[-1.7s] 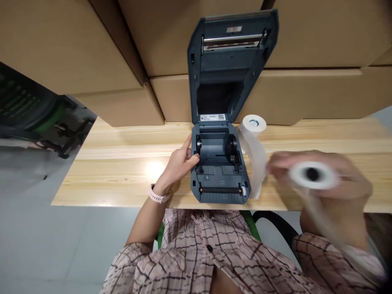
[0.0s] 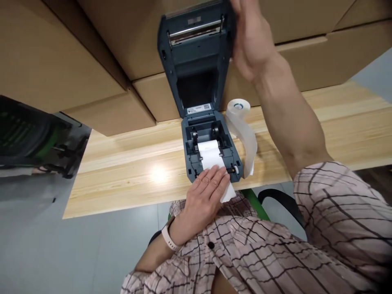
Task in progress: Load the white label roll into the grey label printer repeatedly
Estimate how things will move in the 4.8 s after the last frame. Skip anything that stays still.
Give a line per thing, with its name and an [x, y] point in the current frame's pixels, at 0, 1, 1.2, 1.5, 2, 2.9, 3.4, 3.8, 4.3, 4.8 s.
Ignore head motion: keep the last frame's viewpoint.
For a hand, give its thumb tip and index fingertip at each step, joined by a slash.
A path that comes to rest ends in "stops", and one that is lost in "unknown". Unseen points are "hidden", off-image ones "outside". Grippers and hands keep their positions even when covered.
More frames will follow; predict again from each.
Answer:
grey label printer: hidden [211, 144] [211, 144] [210, 144] [208, 143] [202, 117] [202, 120] [202, 122] stops
small white paper roll: [208, 148] hidden hidden hidden hidden [207, 147] [215, 147] [277, 124] [260, 132] [260, 132]
large white label roll: [238, 112] [238, 112] [238, 112] [238, 112] [238, 112] [238, 112] [238, 112] [238, 112] [238, 112] [257, 88]
left hand: [222, 195]/[232, 175] [203, 178]/[182, 154] [226, 198]/[221, 192] [215, 190]/[224, 191] [189, 191]/[181, 175] [198, 144]/[184, 124] [194, 147]/[175, 121] [192, 147]/[177, 121] [192, 148]/[182, 119] [191, 148]/[181, 119]

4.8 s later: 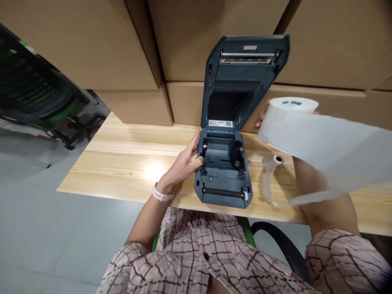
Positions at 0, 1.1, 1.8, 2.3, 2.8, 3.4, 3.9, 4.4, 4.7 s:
grey label printer: [222, 136] [221, 135] [225, 136] [222, 132] [224, 160] [222, 158] [222, 163] stops
large white label roll: [288, 121] [221, 152] [222, 154] [223, 155] hidden hidden hidden hidden hidden
left hand: [205, 159]/[203, 128] [204, 158]/[204, 131] [236, 202]/[237, 177] [237, 241]/[257, 220] [201, 174]/[186, 148] [208, 194]/[191, 169] [233, 239]/[223, 225] [222, 228]/[215, 218] [200, 203]/[194, 172]
right hand: [289, 108]/[256, 115] [224, 209]/[213, 179] [248, 197]/[241, 197] outside/[252, 31] [245, 180]/[263, 153] [242, 180]/[254, 152] [243, 193]/[227, 174] [228, 196]/[227, 175] [261, 202]/[252, 171]

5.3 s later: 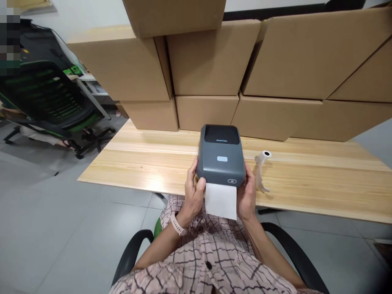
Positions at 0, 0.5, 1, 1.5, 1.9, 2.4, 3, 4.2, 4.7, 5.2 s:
grey label printer: [221, 154] [221, 155] [222, 154] [222, 133] [220, 132] [220, 128] [221, 135] [219, 133] stops
small white paper roll: [265, 157] [265, 157] [265, 157] [265, 157] [265, 157] hidden hidden [233, 159] [219, 153] [218, 153]
large white label roll: hidden hidden hidden [218, 148] [218, 148] [217, 147] [252, 135] [246, 135] stops
left hand: [202, 177]/[195, 158] [203, 180]/[195, 160] [195, 174]/[194, 152] [195, 134]/[188, 116] [204, 151]/[202, 139] [202, 152]/[204, 139] [201, 153]/[202, 137] [201, 153]/[203, 139] stops
right hand: [248, 181]/[244, 163] [245, 181]/[244, 164] [248, 180]/[245, 152] [252, 107]/[268, 64] [224, 89]/[238, 63] [217, 156]/[200, 132] [245, 138]/[248, 115] [227, 160]/[217, 152] [215, 161]/[214, 144] [217, 166]/[216, 165]

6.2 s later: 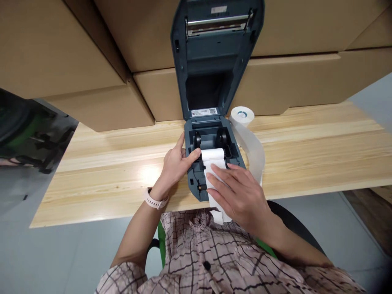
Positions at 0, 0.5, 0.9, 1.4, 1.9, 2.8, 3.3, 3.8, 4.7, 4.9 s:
grey label printer: [208, 124] [216, 127] [216, 140] [217, 153] [218, 152] [216, 152] [227, 147] [209, 124] stops
small white paper roll: [213, 155] [216, 156] [219, 158] hidden hidden hidden [218, 161] [218, 161] [306, 129] [265, 134]
left hand: [199, 149]/[188, 132] [228, 196]/[236, 174] [228, 227]/[243, 209] [209, 177]/[183, 143] [204, 194]/[186, 171] [194, 199]/[201, 221] [176, 173]/[184, 144] [203, 150]/[189, 125] [193, 151]/[180, 122] [193, 152]/[182, 122]
right hand: [209, 187]/[207, 179] [257, 163]/[246, 168] unknown

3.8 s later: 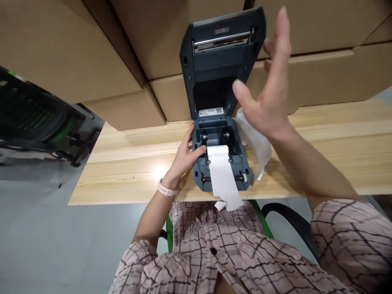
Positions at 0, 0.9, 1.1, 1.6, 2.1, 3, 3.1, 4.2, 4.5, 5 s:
grey label printer: [214, 123] [215, 124] [215, 124] [215, 124] [214, 113] [214, 122] [214, 123] [220, 141] [223, 149] [220, 152]
small white paper roll: [218, 151] [309, 127] [271, 132] [269, 136] stops
large white label roll: [244, 119] [244, 119] [244, 119] [245, 119] [223, 132] [212, 141] [212, 141] [217, 142] hidden hidden
left hand: [208, 147]/[196, 124] [200, 147]/[189, 122] [199, 148]/[190, 122] [198, 148]/[191, 120] [198, 150]/[192, 122] [197, 150]/[192, 122] [198, 148]/[192, 122] [228, 212]/[242, 195] [189, 183]/[174, 155] [208, 169]/[190, 142]
right hand: [233, 87]/[256, 27] [306, 133]/[302, 113] [271, 137]/[262, 124] [243, 130]/[236, 119] [227, 145]/[220, 128] [222, 189]/[208, 174] [219, 190]/[207, 175] unknown

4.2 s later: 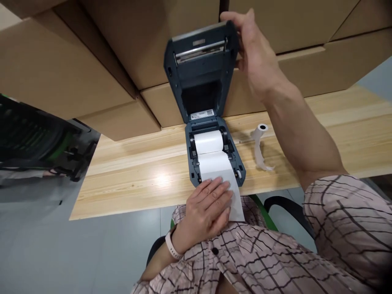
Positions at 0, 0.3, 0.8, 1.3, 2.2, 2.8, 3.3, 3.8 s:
grey label printer: [211, 142] [214, 150] [214, 152] [213, 151] [213, 153] [214, 152] [207, 126] [205, 116]
left hand: [227, 210]/[237, 192] [185, 185]/[169, 160] [203, 170]/[185, 146] [217, 203]/[213, 211] [196, 191]/[199, 198] [192, 188]/[185, 163] [189, 142]/[181, 130] [193, 151]/[186, 133]

